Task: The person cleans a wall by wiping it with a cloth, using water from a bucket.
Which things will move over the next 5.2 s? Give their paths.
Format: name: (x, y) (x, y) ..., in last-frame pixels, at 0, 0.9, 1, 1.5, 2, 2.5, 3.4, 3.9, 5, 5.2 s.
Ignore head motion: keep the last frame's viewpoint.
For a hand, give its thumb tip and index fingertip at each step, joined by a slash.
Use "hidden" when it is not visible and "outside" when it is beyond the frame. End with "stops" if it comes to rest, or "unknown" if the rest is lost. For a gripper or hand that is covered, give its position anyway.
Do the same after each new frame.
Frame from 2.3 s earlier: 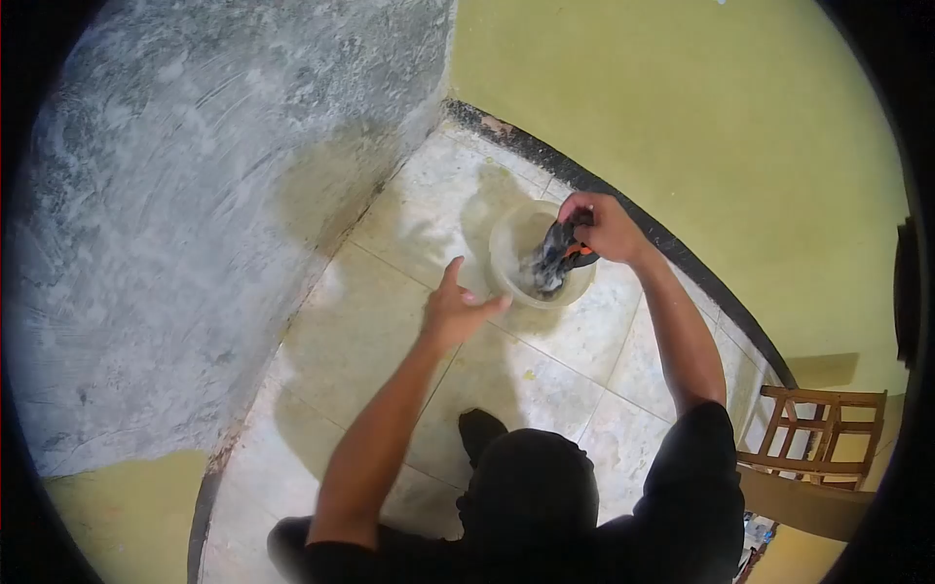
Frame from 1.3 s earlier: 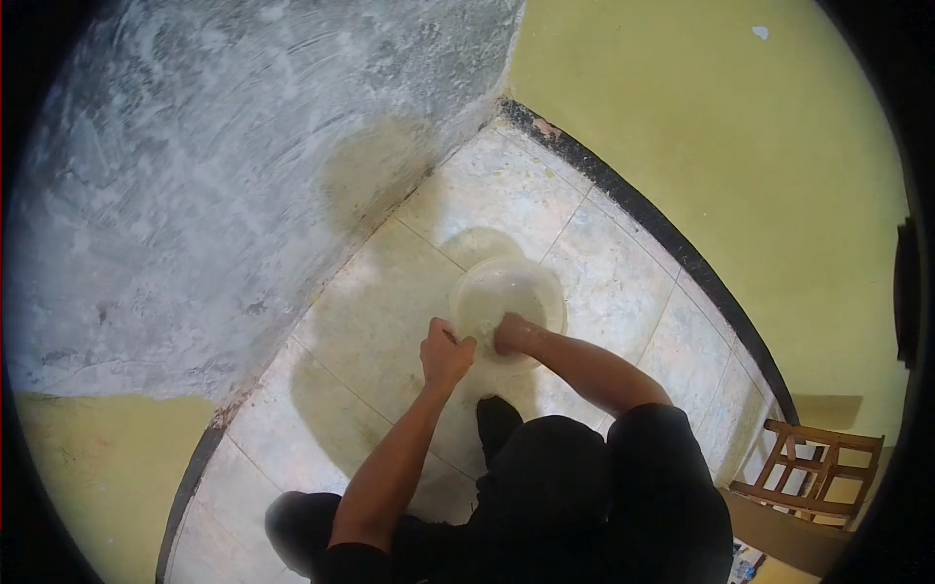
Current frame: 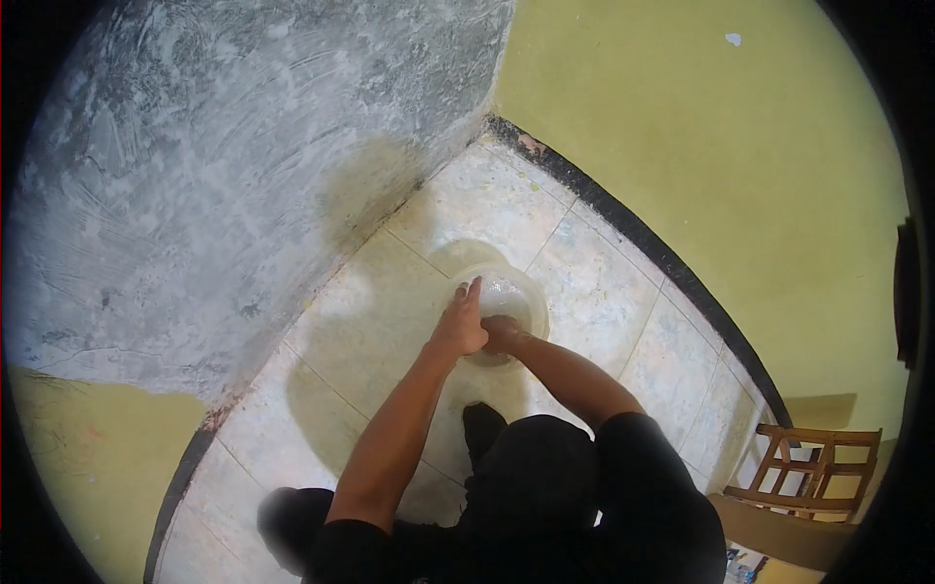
dark cloth with orange trim: (494, 347) (501, 313) (502, 313) (496, 305) (505, 319) (498, 320) (472, 294) (259, 351) hidden hidden
left hand: (474, 326)/(475, 279) (498, 324)/(496, 287) (500, 325)/(500, 285) (510, 341)/(505, 279) (502, 318)/(502, 297) (486, 333)/(483, 319) (465, 299)/(465, 268) (236, 360)/(229, 305) (155, 420)/(153, 388) (114, 427)/(106, 395)
right hand: (479, 347)/(484, 334) (522, 319)/(517, 283) (503, 324)/(501, 288) (499, 312)/(501, 278) (510, 263)/(484, 285) (491, 346)/(490, 337) (498, 307)/(504, 284) (283, 337)/(279, 319) unknown

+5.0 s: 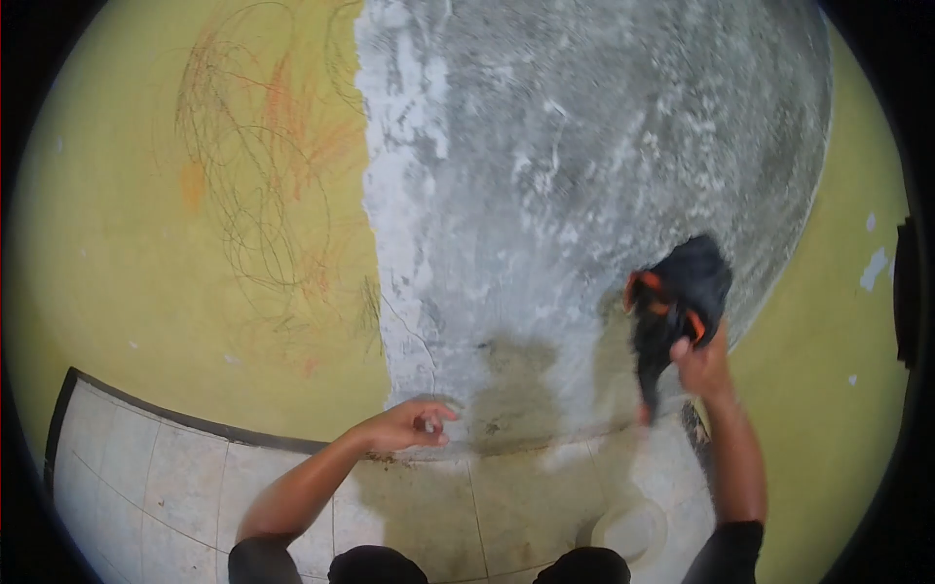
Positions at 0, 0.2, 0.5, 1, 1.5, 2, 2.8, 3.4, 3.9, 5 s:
dark cloth with orange trim: (679, 299) outside (503, 64) (494, 75) (596, 391) (665, 46) (698, 208) (629, 400) (690, 463) (658, 526)
left hand: (446, 441)/(454, 421) (426, 416)/(440, 394) (379, 324)/(390, 304) (333, 135)/(315, 106) (398, 119)/(385, 56) (467, 116)/(457, 42) (501, 156)/(570, 140) (483, 142)/(457, 69) (665, 440)/(672, 439) (656, 506)/(657, 534)
right hand: (675, 344)/(675, 283) outside outside (432, 66)/(471, 53) (603, 368)/(581, 374) (640, 59)/(665, 65) (671, 220)/(703, 231) (653, 404)/(636, 388) (711, 453)/(695, 461) (672, 509)/(669, 508)

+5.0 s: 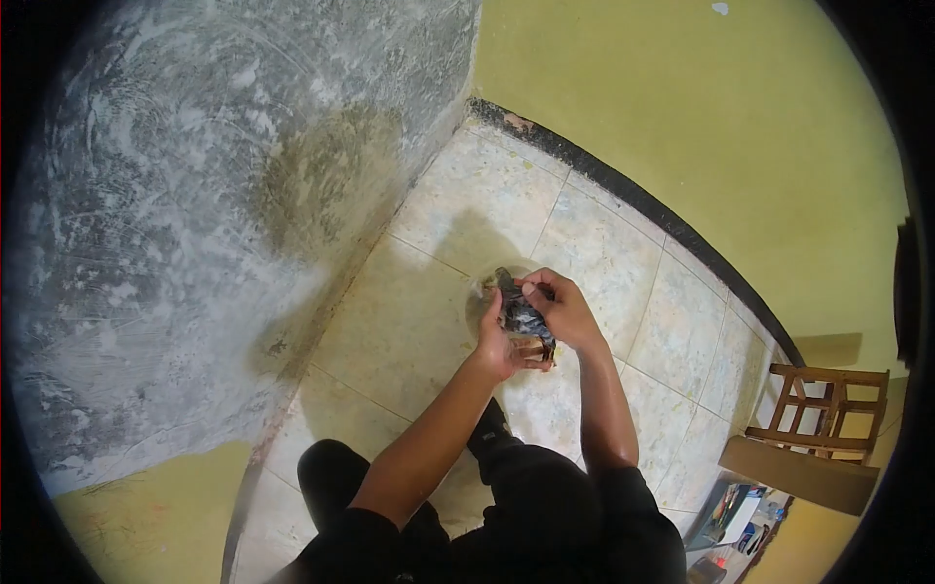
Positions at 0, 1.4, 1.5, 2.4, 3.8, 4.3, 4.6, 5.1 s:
dark cloth with orange trim: (524, 315) (504, 317) (502, 323) (517, 324) (503, 314) (507, 325) (513, 316) (528, 307)
left hand: (501, 292)/(536, 314) (489, 302)/(495, 306) (489, 300)/(501, 305) (520, 293)/(525, 287) (493, 315)/(503, 296) (503, 322)/(497, 317) (502, 327)/(493, 321) (507, 291)/(508, 281)
right hand: (524, 290)/(521, 287) (503, 320)/(509, 317) (508, 323)/(511, 318) (520, 291)/(509, 303) (483, 335)/(484, 321) (509, 329)/(513, 326) (515, 324)/(520, 320) (530, 321)/(544, 312)

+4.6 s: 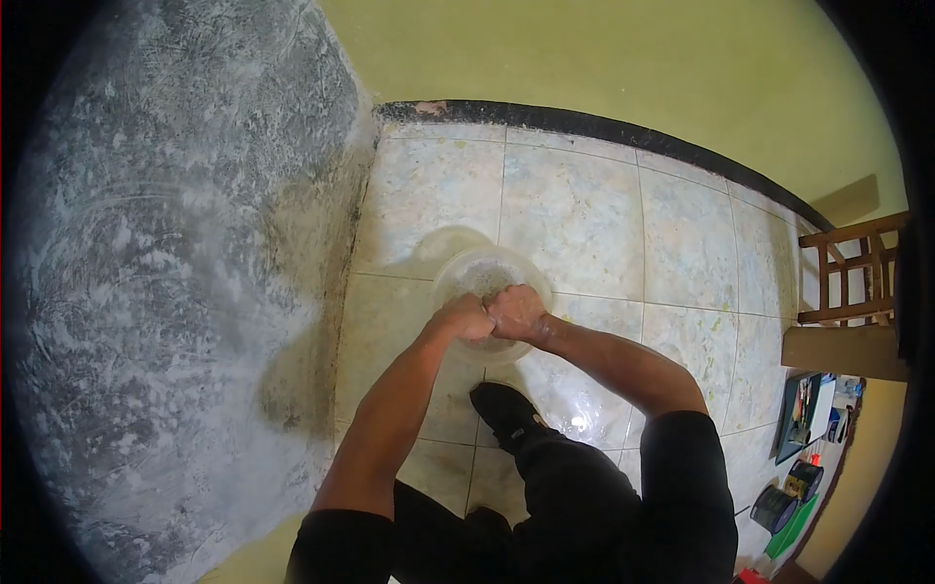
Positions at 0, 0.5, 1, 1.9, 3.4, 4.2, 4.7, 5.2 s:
dark cloth with orange trim: (489, 311) (488, 303) (421, 364) (203, 580) hidden hidden (185, 520) hidden
left hand: (481, 328)/(473, 323) (459, 296)/(459, 283) (395, 374)/(390, 346) (171, 571)/(169, 562) outside unknown
right hand: (494, 319)/(497, 312) (493, 318)/(506, 302) (451, 367)/(454, 356) (216, 578)/(174, 554) unknown

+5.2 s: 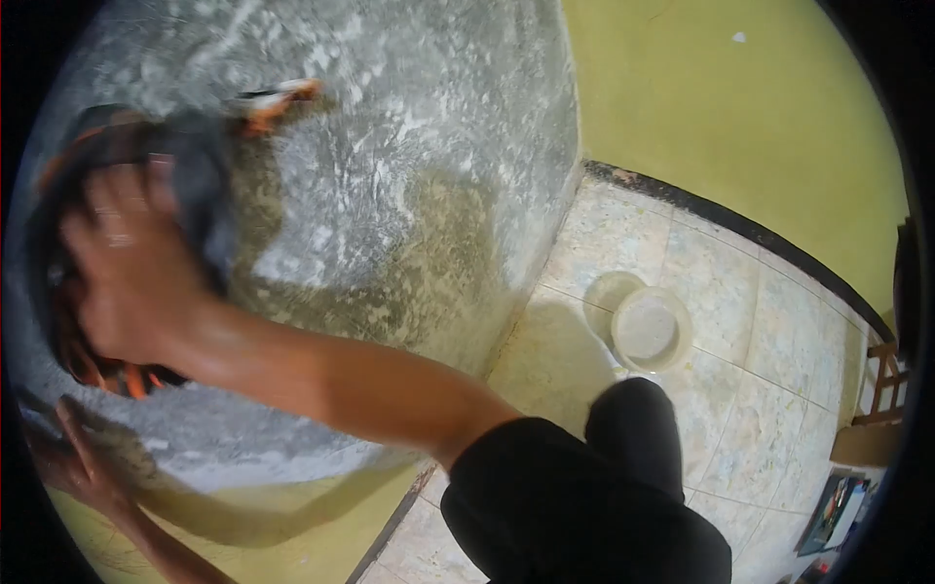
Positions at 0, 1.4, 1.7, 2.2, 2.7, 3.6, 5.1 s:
dark cloth with orange trim: (139, 234) (400, 55) (508, 115) (374, 130) (546, 180) (519, 270) (420, 243)
right hand: (74, 296)/(78, 217) (341, 135)/(356, 100) (470, 140)/(485, 128) (380, 213)/(404, 143) (544, 176)/(535, 178) (497, 269)/(496, 267) (397, 258)/(397, 216)

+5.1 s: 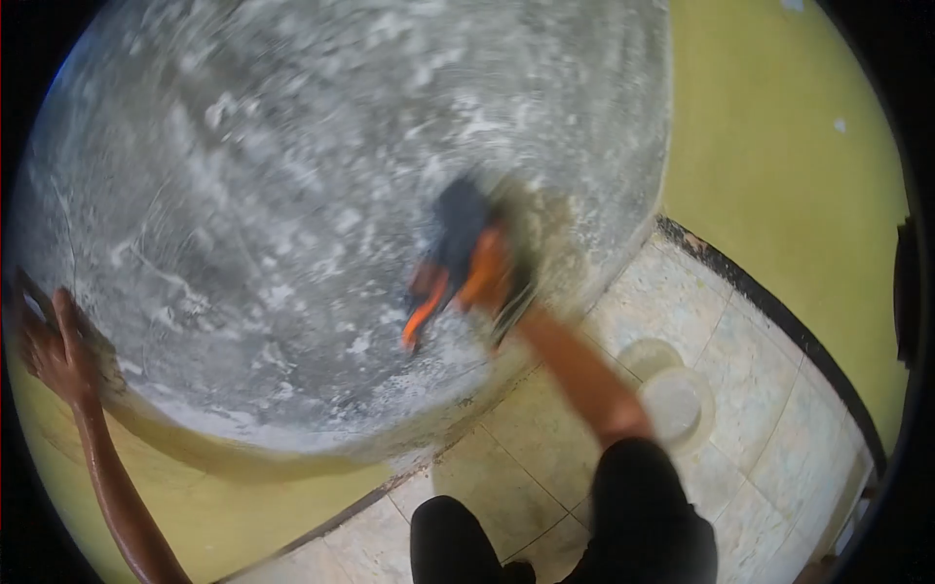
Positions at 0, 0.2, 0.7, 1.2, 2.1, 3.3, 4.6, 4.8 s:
dark cloth with orange trim: (460, 255) (580, 14) (429, 423) (359, 418) (529, 362) (398, 321) (632, 360) (609, 320)
right hand: (431, 264)/(445, 220) (552, 7)/(566, 2) (404, 447)/(409, 439) (329, 439)/(324, 429) (513, 352)/(511, 354) (331, 374)/(346, 337) (699, 346)/(689, 327) (674, 205)/(652, 192)

